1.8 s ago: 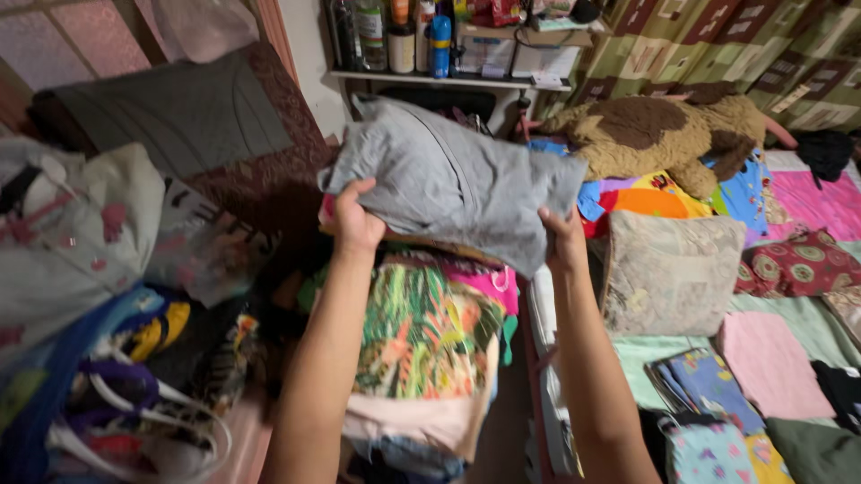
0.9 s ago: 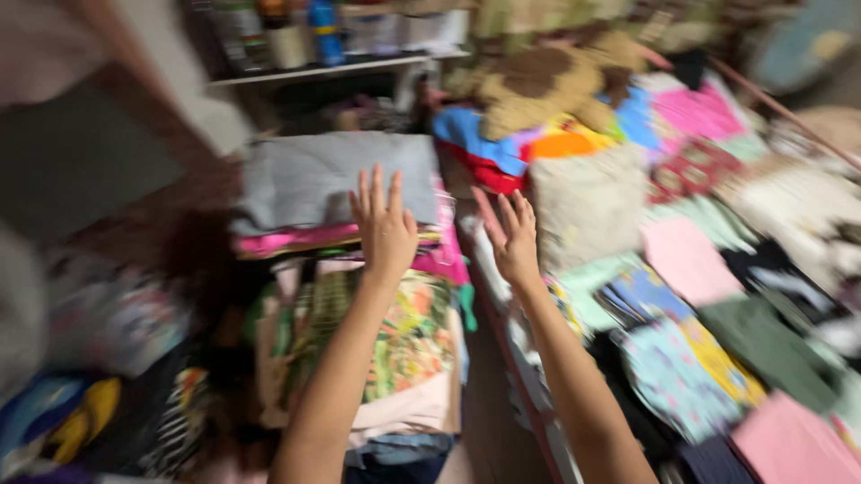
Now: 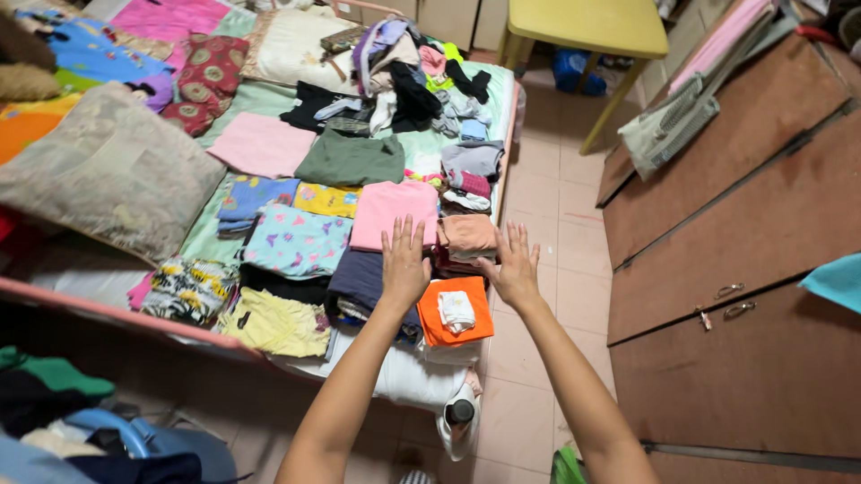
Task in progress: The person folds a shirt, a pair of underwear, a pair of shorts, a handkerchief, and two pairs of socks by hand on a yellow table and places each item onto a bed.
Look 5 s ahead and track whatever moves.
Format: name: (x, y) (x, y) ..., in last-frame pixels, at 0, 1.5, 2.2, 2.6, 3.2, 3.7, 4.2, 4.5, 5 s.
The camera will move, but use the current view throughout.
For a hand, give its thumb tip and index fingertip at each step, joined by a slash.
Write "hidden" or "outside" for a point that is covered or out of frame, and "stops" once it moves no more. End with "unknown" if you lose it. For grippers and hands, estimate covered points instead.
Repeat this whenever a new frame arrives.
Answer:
neon yellow printed T-shirt: (443, 71) (443, 71) (432, 69) (430, 42) outside outside outside (556, 5) (565, 0)
left hand: (426, 261)/(421, 222) (469, 81)/(457, 59) (423, 107)/(415, 104) (419, 47)/(413, 46) (479, 2)/outside outside outside (548, 26)/(541, 9) outside
right hand: (479, 262)/(497, 229) (486, 89)/(486, 69) (463, 116)/(452, 109) (466, 107)/(455, 104) outside (547, 12)/outside outside outside/(595, 3) outside

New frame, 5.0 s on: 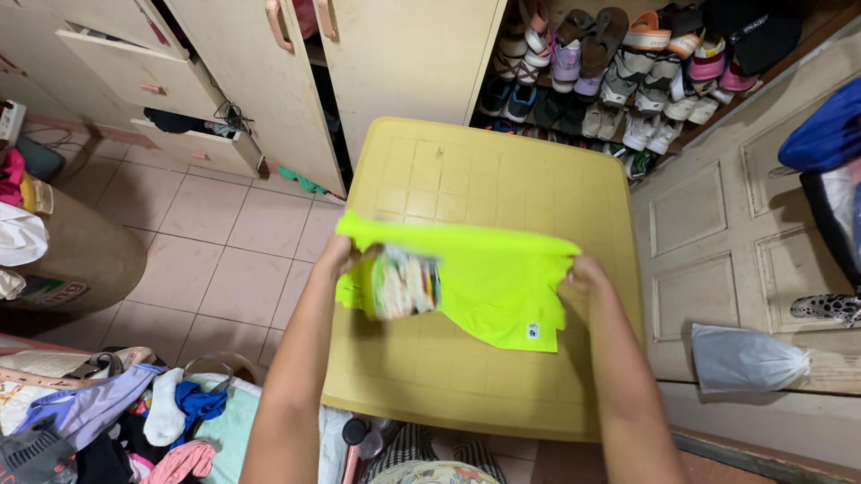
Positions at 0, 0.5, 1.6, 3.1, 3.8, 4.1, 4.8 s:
neon yellow printed T-shirt: (460, 280) (480, 173) (485, 272) (478, 274) (472, 269) (486, 267) (477, 280)
left hand: (356, 217)/(371, 220) (346, 223)/(347, 211) (371, 381)/(363, 369) (368, 289)/(369, 276) (376, 284)/(373, 278) (360, 303)/(373, 293) (388, 206)/(377, 184)
right hand: (562, 238)/(553, 235) (628, 241)/(619, 226) (607, 357)/(602, 341) (498, 303)/(501, 282) (432, 307)/(433, 300) (465, 318)/(449, 315) (584, 244)/(576, 215)

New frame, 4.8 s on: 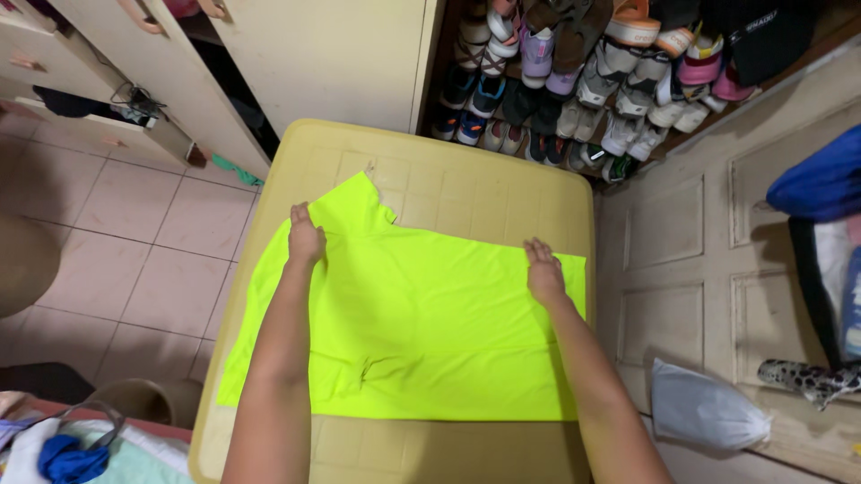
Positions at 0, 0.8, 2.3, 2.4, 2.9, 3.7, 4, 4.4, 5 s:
neon yellow printed T-shirt: (410, 320) (415, 335) (400, 354) (399, 353) (353, 362) (315, 361) (311, 362) (255, 412) outside
left hand: (317, 230)/(304, 204) (280, 259)/(269, 246) (260, 383)/(247, 371) (257, 388)/(245, 372) (243, 359)/(242, 348) (231, 374)/(201, 350) (278, 356)/(293, 356) (204, 393)/(245, 374) outside
right hand: (535, 271)/(528, 238) (552, 306)/(547, 300) (520, 340)/(542, 326) (522, 336)/(542, 323) (427, 315)/(433, 305) (387, 355)/(410, 334) (360, 348)/(365, 333) (283, 477)/(241, 476) outside

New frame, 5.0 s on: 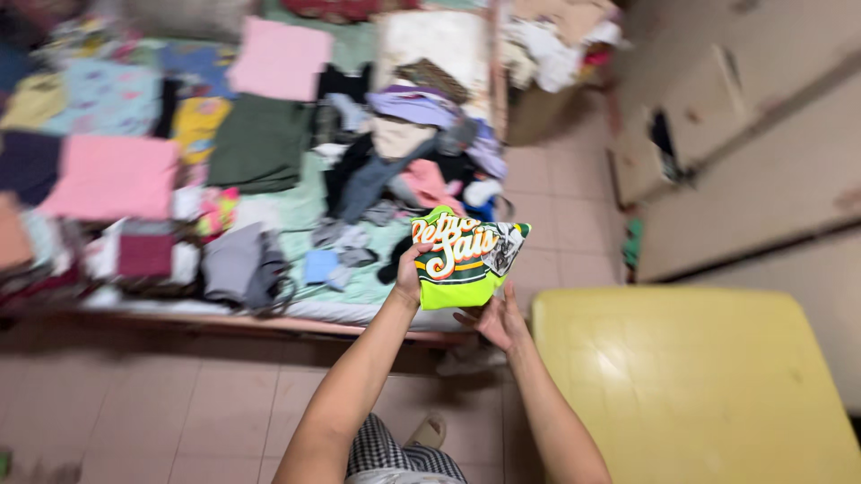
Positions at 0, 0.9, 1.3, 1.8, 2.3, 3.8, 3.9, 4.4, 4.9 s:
neon yellow printed T-shirt: (464, 255) (58, 218) outside outside outside outside outside outside outside
left hand: (431, 247)/(449, 232) (8, 242)/(18, 217) outside outside outside outside outside outside outside
right hand: (513, 282)/(467, 280) (127, 189)/(103, 223) outside outside outside outside outside outside outside

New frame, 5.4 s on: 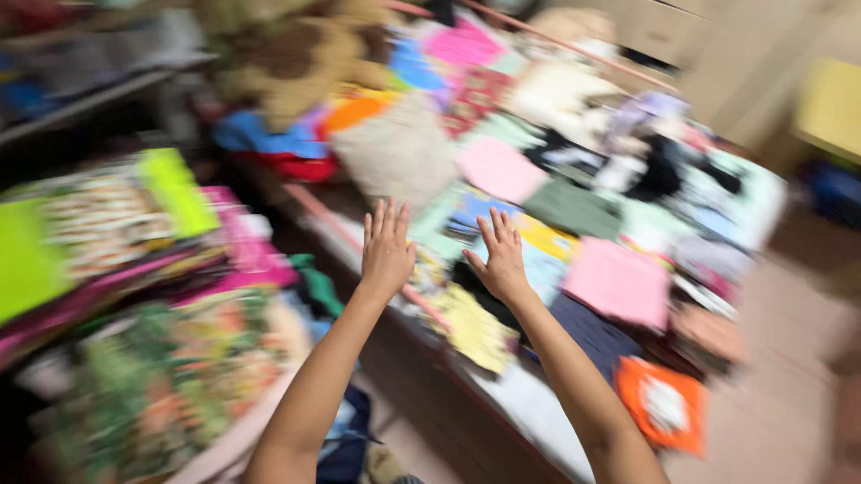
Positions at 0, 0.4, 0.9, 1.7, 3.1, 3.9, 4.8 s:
beige underwear: hidden (624, 114) (624, 114) (624, 114) (620, 104) (788, 76) outside
left hand: (415, 245)/(406, 204) (593, 313)/(599, 268) (666, 308)/(673, 270) (706, 216)/(701, 185) (634, 114)/(620, 103) (705, 87)/(711, 80) (807, 56)/(797, 59)
right hand: (466, 253)/(480, 219) (628, 329)/(659, 299) (704, 331)/(731, 305) (730, 228)/(741, 202) (630, 109)/(627, 107) (822, 58)/(817, 58) outside

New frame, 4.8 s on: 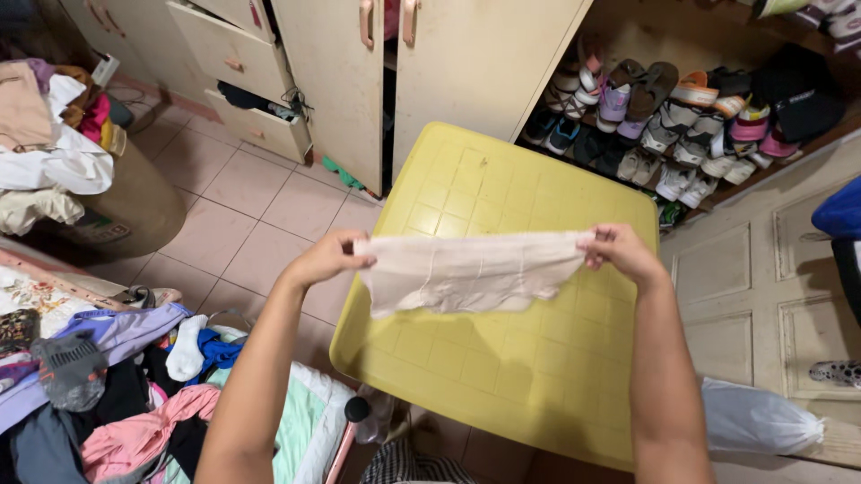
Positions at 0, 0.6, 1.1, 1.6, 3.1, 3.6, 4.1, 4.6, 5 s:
beige underwear: (474, 272) (464, 276) (464, 304) (465, 304) (489, 293) (486, 294) (490, 305) (439, 309) (295, 390)
left hand: (376, 264)/(368, 262) (441, 353)/(449, 328) (453, 325)/(452, 315) (407, 312)/(410, 298) (464, 258)/(462, 238) (475, 259)/(470, 246) (461, 329)/(469, 306) (420, 295)/(406, 281) (282, 446)/(264, 419)
right hand: (583, 245)/(584, 247) (480, 349)/(487, 327) (505, 312)/(499, 311) (484, 330)/(483, 309) (526, 266)/(538, 247) (517, 265)/(522, 260) (529, 332)/(509, 311) (451, 308)/(440, 297) (306, 400)/(287, 389)

